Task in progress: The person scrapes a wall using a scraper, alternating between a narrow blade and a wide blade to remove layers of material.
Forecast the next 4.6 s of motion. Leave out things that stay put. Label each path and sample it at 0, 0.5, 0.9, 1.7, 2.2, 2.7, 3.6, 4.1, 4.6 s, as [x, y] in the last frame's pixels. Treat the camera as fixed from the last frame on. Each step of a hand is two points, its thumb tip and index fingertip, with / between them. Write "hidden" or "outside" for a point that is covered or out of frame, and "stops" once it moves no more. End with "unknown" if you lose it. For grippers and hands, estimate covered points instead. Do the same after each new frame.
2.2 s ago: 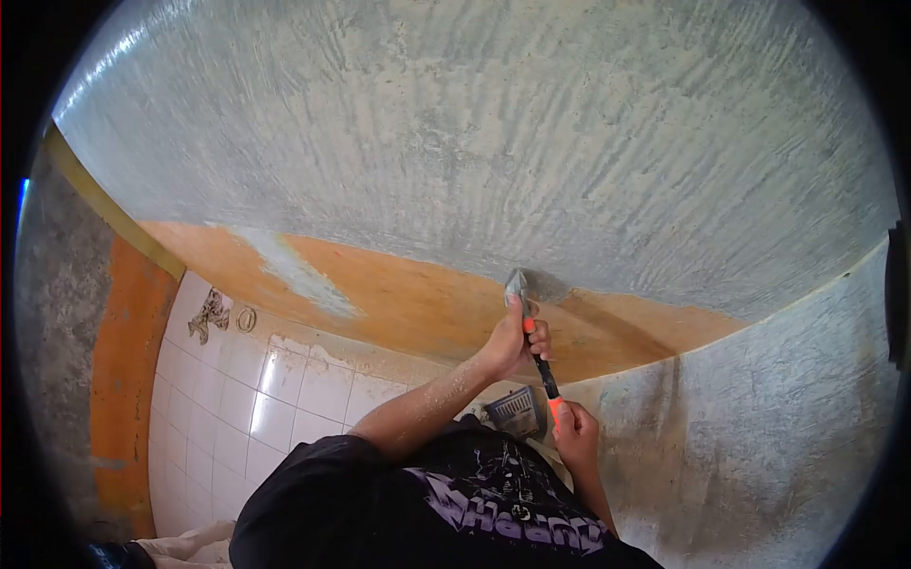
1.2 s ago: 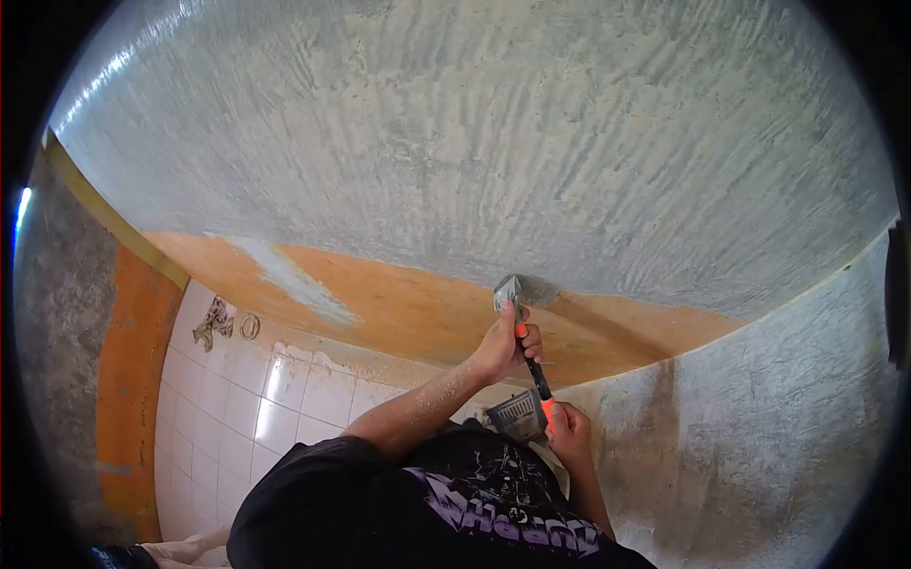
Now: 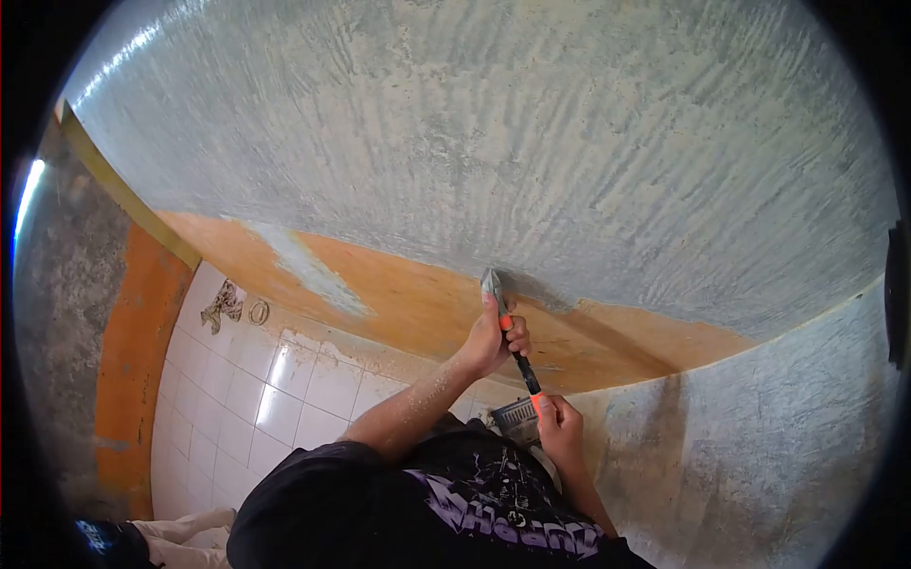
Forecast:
long scraper with black and orange handle: [518, 354] [484, 336] [515, 356] [492, 350] [500, 353] [492, 352] [436, 329] [472, 350] [432, 327]
left hand: [484, 290]/[515, 311] [439, 271]/[477, 291] [491, 288]/[513, 319] [460, 281]/[491, 310] [466, 279]/[499, 311] [459, 279]/[492, 309] [399, 261]/[433, 283] [439, 275]/[468, 303] [391, 260]/[424, 281]
right hand: [543, 400]/[537, 408] [518, 382]/[514, 391] [539, 408]/[532, 411] [516, 404]/[513, 405] [522, 401]/[517, 408] [514, 400]/[507, 405] [466, 375]/[465, 383] [492, 396]/[488, 406] [461, 372]/[462, 384]

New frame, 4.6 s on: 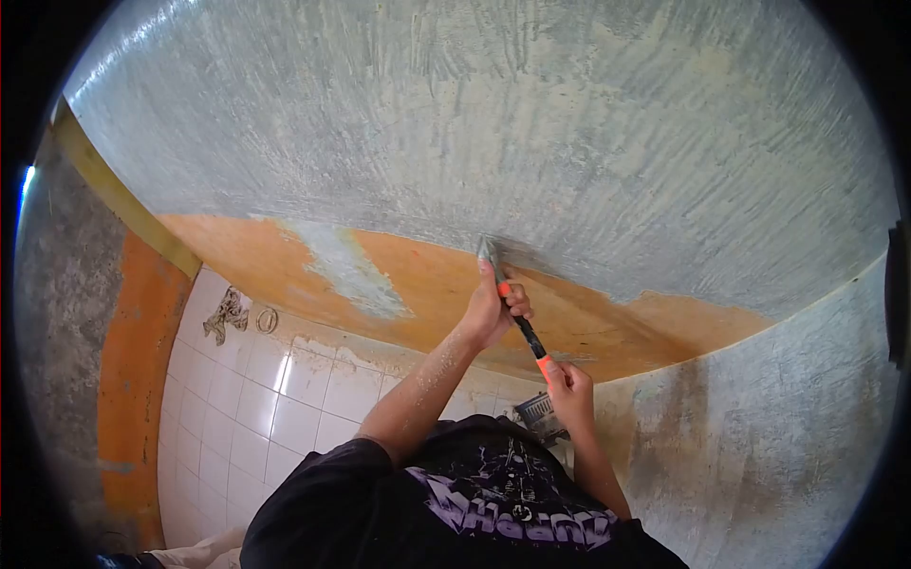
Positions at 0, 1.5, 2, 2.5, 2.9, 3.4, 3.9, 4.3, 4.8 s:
long scraper with black and orange handle: [522, 323] [582, 350] [584, 346] [577, 350] [572, 347] [579, 337] [577, 341] [579, 340] [570, 347]
left hand: [480, 258]/[513, 278] [591, 289]/[595, 308] [597, 281]/[599, 303] [596, 287]/[596, 308] [581, 281]/[586, 302] [592, 269]/[598, 291] [591, 275]/[597, 296] [588, 273]/[595, 295] [570, 282]/[582, 303]
right hand: [550, 363]/[547, 375] [582, 380]/[573, 401] [581, 379]/[570, 397] [574, 383]/[561, 401] [573, 380]/[566, 398] [575, 373]/[566, 392] [573, 378]/[563, 394] [577, 376]/[567, 394] [572, 382]/[567, 400]

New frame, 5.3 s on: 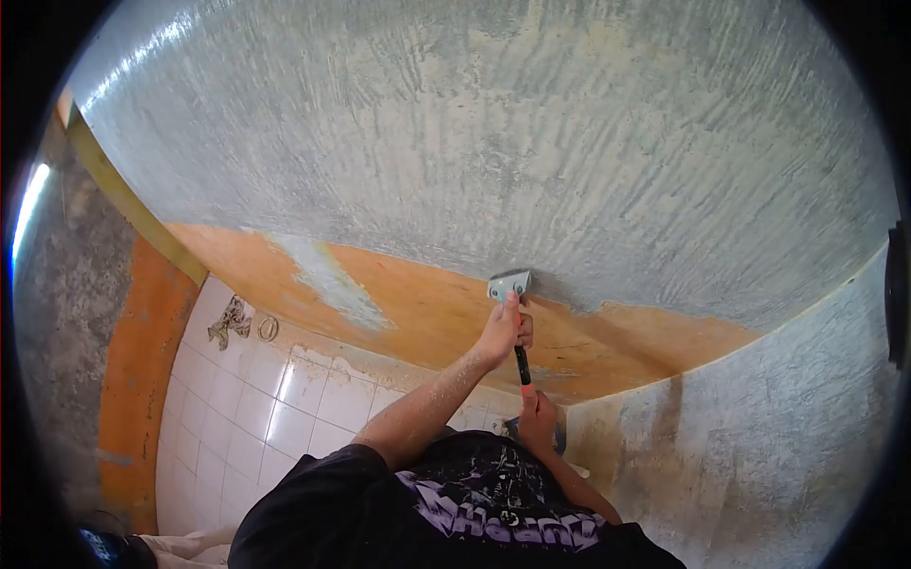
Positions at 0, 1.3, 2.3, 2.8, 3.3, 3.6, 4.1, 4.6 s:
long scraper with black and orange handle: [521, 353] [521, 349] [594, 372] [597, 371] [574, 359] [586, 362] [582, 359] [568, 355]
left hand: [509, 288]/[526, 309] [506, 283]/[527, 302] [586, 316]/[598, 338] [580, 319]/[598, 340] [548, 310]/[569, 328] [557, 309]/[579, 327] [550, 307]/[574, 327] [534, 304]/[560, 321]
right hand: [529, 388]/[528, 406] [533, 386]/[532, 406] [602, 420]/[594, 423] [608, 416]/[604, 417] [593, 403]/[594, 404] [605, 405]/[602, 406] [604, 402]/[605, 403] [590, 397]/[591, 398]

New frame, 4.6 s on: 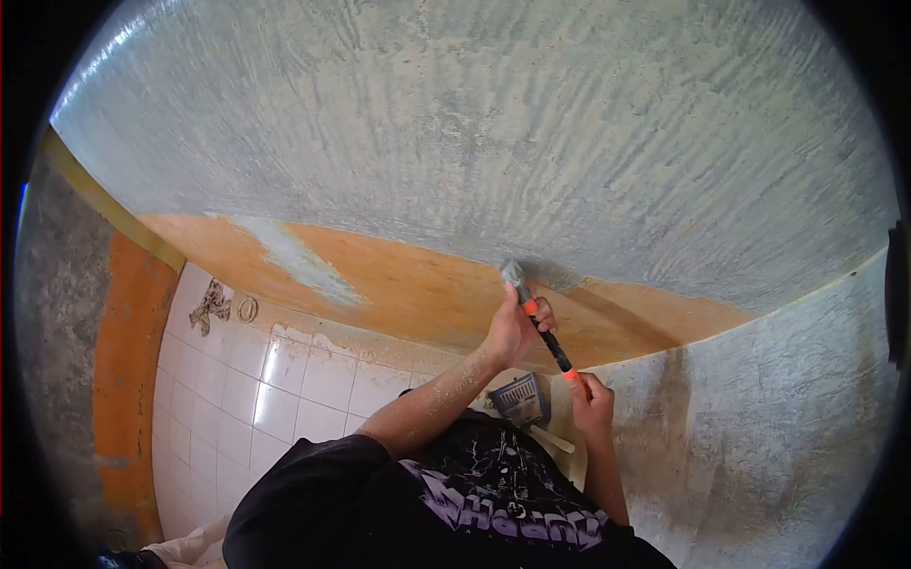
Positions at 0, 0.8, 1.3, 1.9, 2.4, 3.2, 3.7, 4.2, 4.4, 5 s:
long scraper with black and orange handle: [547, 336] [493, 319] [501, 325] [518, 334] [494, 327] [507, 334] [517, 332] [505, 326] [492, 323] [503, 329]
left hand: [508, 281]/[537, 300] [447, 267]/[480, 279] [459, 267]/[488, 286] [478, 272]/[510, 294] [451, 267]/[486, 284] [466, 273]/[501, 290] [475, 271]/[510, 286] [458, 269]/[495, 281] [443, 263]/[483, 272] [458, 269]/[496, 281]
right hand: [572, 380]/[573, 381] [528, 362]/[534, 367] [531, 373]/[534, 377] [538, 380]/[541, 383] [521, 376]/[526, 381] [532, 381]/[537, 386] [542, 381]/[548, 384] [532, 373]/[538, 378] [520, 369]/[528, 372] [528, 375]/[534, 382]

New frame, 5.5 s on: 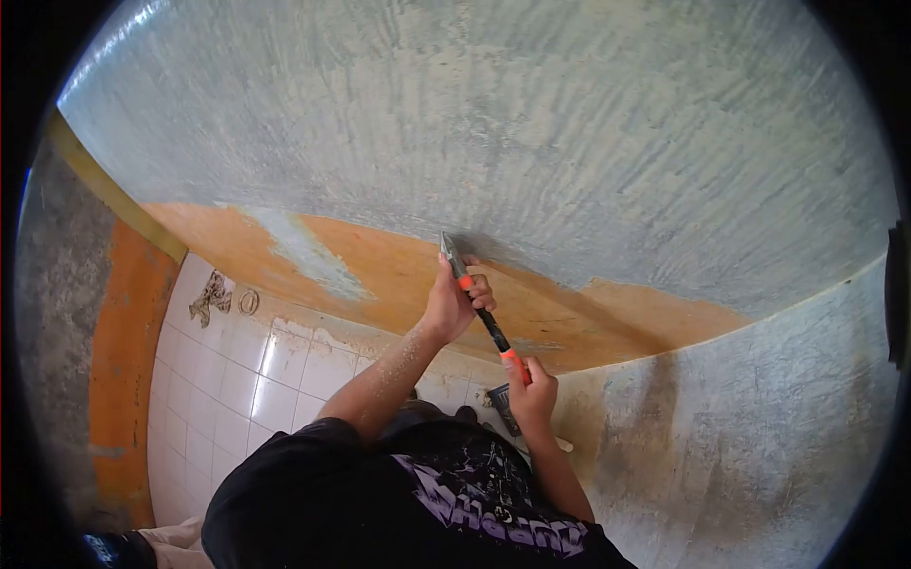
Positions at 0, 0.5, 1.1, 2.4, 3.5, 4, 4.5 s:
long scraper with black and orange handle: [485, 316] [504, 329] [487, 322] [430, 297] [409, 294] [384, 287] [363, 282]
left hand: [439, 253]/[477, 263] [466, 261]/[501, 273] [439, 255]/[477, 265] [381, 239]/[418, 246] [363, 237]/[399, 243] [341, 227]/[374, 237] [322, 226]/[351, 234]
right hand: [508, 362]/[517, 366] [524, 376]/[518, 375] [511, 367]/[509, 367] [466, 347]/[470, 350] [441, 346]/[445, 351] [414, 337]/[420, 341] [392, 331]/[398, 337]

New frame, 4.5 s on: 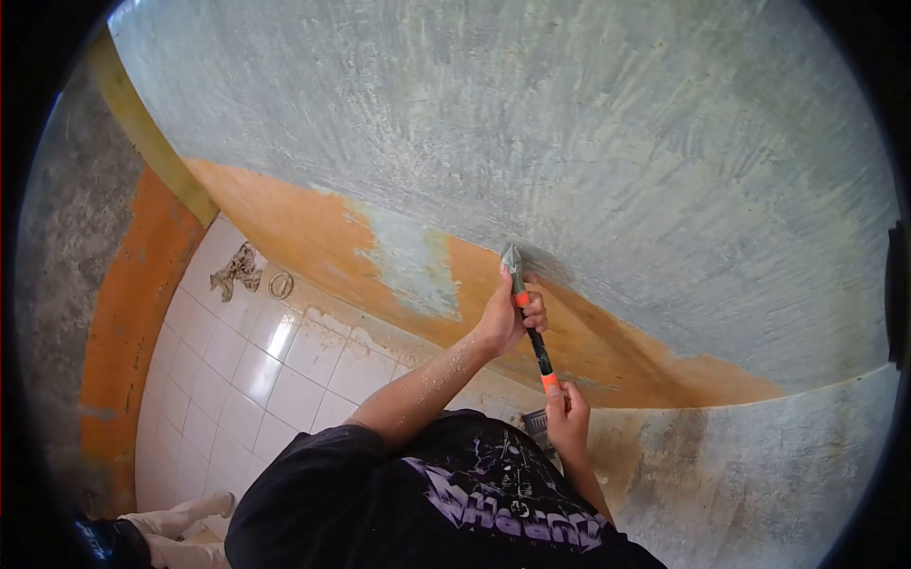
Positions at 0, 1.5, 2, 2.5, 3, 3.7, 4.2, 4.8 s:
long scraper with black and orange handle: [534, 334] [520, 338] [513, 337] [512, 332] [521, 337] [580, 380] [571, 367] [513, 324]
left hand: [497, 264]/[534, 283] [493, 263]/[518, 290] [490, 260]/[517, 284] [481, 257]/[512, 281] [490, 257]/[520, 281] [580, 313]/[591, 337] [553, 303]/[575, 323] [478, 259]/[506, 281]
right hand: [551, 385]/[549, 389] [536, 392]/[530, 392] [525, 390]/[518, 391] [529, 384]/[522, 389] [534, 389]/[528, 391] [580, 423]/[568, 410] [583, 409]/[571, 398] [531, 374]/[526, 362]

